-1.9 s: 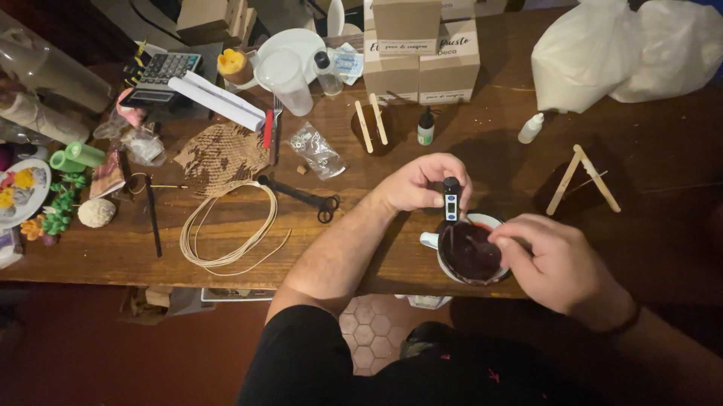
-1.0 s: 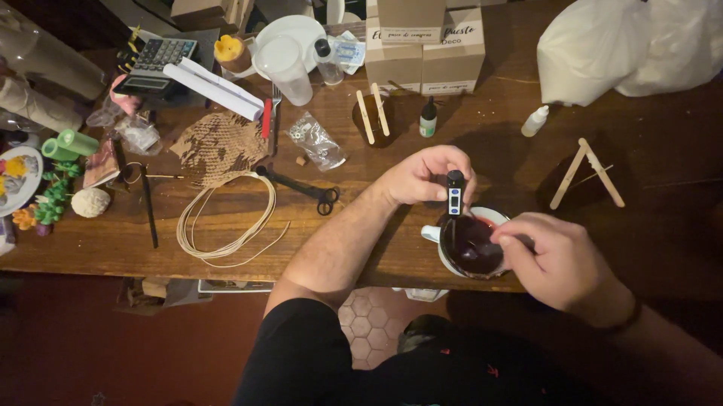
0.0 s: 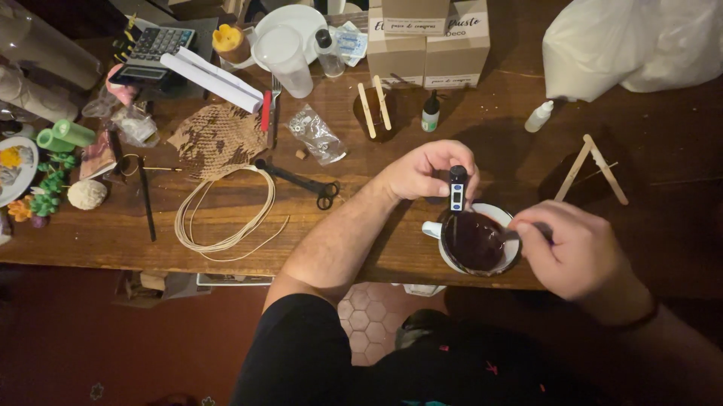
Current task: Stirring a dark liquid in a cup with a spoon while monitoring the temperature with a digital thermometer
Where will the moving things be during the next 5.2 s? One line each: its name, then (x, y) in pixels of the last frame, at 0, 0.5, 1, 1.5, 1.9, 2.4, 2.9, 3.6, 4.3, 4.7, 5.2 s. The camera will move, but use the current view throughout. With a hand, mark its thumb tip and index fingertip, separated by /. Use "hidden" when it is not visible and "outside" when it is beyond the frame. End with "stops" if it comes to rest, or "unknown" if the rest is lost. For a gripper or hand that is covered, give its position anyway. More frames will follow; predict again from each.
metal spoon: (511, 235) (508, 227) (499, 227) (491, 238) (495, 230) (494, 240) (495, 243) (502, 228) (500, 245) (494, 247) (500, 247)
right hand: (523, 223)/(516, 229) (526, 218)/(514, 222) (514, 219)/(502, 220) (500, 228)/(492, 231) (507, 223)/(497, 224) (506, 233)/(496, 234) (507, 234)/(497, 239) (521, 222)/(509, 220) (511, 233)/(505, 239) (508, 236)/(498, 241) (513, 237)/(507, 241)

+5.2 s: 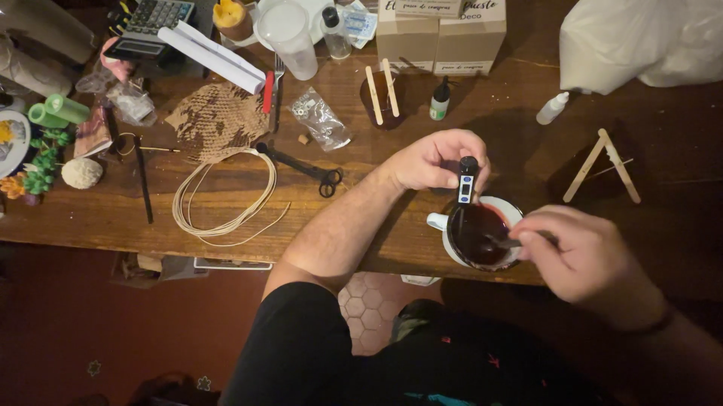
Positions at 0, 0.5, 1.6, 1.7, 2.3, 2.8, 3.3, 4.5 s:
black and silver digital thermometer: (465, 187) (466, 187) (467, 186) (466, 186) (467, 186) (465, 184) (464, 186) (500, 184)
metal spoon: (509, 242) (516, 234) (508, 228) (512, 235) (519, 222) (517, 242) (509, 244) (494, 250)
left hand: (459, 184)/(479, 164) (461, 183)/(479, 164) (462, 183)/(480, 164) (460, 183)/(479, 165) (460, 183)/(479, 164) (458, 180)/(477, 160) (458, 183)/(477, 163) (494, 181)/(526, 153)
right hand: (524, 233)/(517, 236) (528, 229)/(523, 232) (518, 218)/(508, 221) (524, 220)/(515, 228) (535, 209)/(526, 215) (538, 234)/(523, 240) (529, 236)/(514, 238) (507, 255)/(509, 244)

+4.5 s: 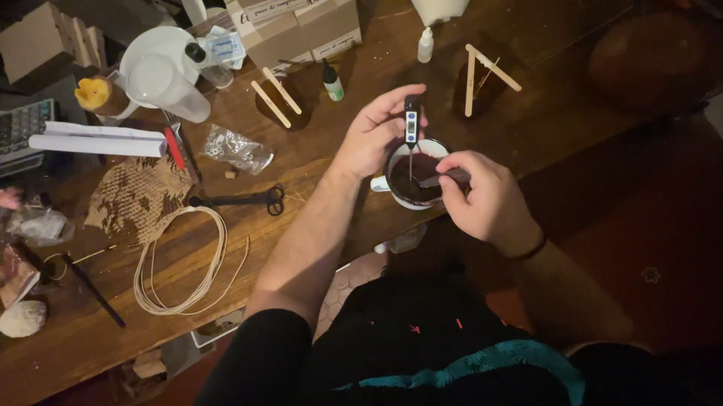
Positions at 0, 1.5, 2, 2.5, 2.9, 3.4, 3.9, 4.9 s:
black and silver digital thermometer: (412, 126) (395, 136) (388, 133) (388, 133) (391, 128) (390, 132) stops
metal spoon: (433, 182) (437, 174) (448, 179) (436, 178) (452, 168) (439, 177) (439, 173) (441, 170)
left hand: (406, 126)/(419, 90) (388, 141)/(399, 114) (383, 137)/(393, 116) (378, 136)/(393, 108) (381, 131)/(396, 102) (381, 132)/(392, 106) (380, 137)/(393, 110) (376, 138)/(381, 112)
right hand: (445, 180)/(441, 170) (451, 171)/(442, 168) (462, 177)/(455, 176) (447, 174)/(441, 171) (461, 161)/(458, 162) (451, 171)/(447, 166) (448, 170)/(443, 164) (447, 161)/(442, 156)

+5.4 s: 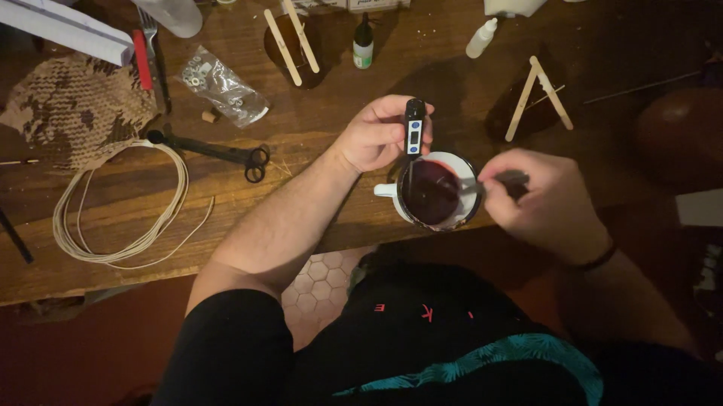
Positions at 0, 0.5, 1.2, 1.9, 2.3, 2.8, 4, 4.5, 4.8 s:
metal spoon: (472, 187) (469, 177) (470, 194) (459, 184) (463, 186) (458, 192) (466, 194) (473, 185) (454, 196)
right hand: (495, 185)/(485, 183) (479, 174)/(477, 169) (490, 185)/(481, 185) (475, 188)/(464, 182) (477, 184)/(469, 185) (475, 199)/(464, 199) (484, 194)/(479, 190) (493, 191)/(481, 188) (466, 200)/(460, 195)

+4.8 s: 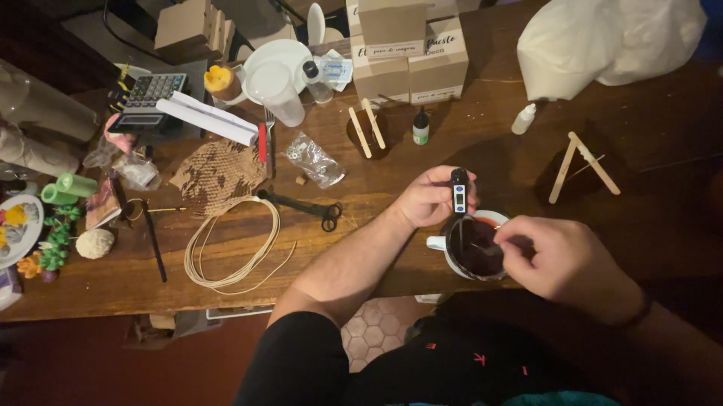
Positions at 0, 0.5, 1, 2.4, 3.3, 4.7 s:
metal spoon: (496, 246) (495, 249) (501, 245) (508, 241) (509, 239) (505, 231)
right hand: (507, 250)/(501, 246) (510, 251)/(503, 243) (514, 249)/(506, 243) (524, 244)/(517, 242) (530, 239)/(519, 237) (521, 234)/(512, 230)

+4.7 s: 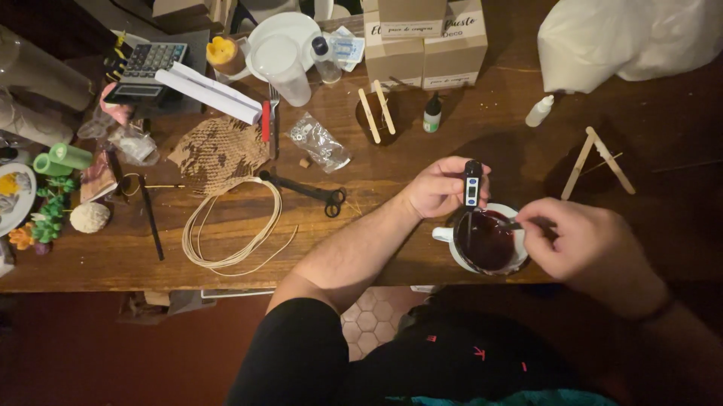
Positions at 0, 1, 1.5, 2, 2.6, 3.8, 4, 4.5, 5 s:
black and silver digital thermometer: (472, 189) (473, 191) (473, 189) (474, 191) (474, 189) (469, 187) (469, 187) (466, 182) (467, 175)
metal spoon: (516, 226) (508, 225) (506, 227) (501, 237) (509, 230) (512, 238) (504, 227) stops
left hand: (462, 186)/(486, 171) (463, 187)/(486, 171) (462, 186)/(486, 170) (463, 188)/(487, 169) (463, 188)/(487, 169) (460, 185)/(484, 167) (458, 185)/(482, 167) (462, 182)/(477, 158) (459, 173)/(477, 154)
right hand: (533, 229)/(523, 225) (521, 229)/(511, 227) (520, 237)/(509, 235) (515, 240)/(508, 234) (531, 232)/(521, 229) (522, 236)/(519, 237) (517, 226)/(511, 228) (505, 232)/(502, 225) (522, 224)/(514, 212)

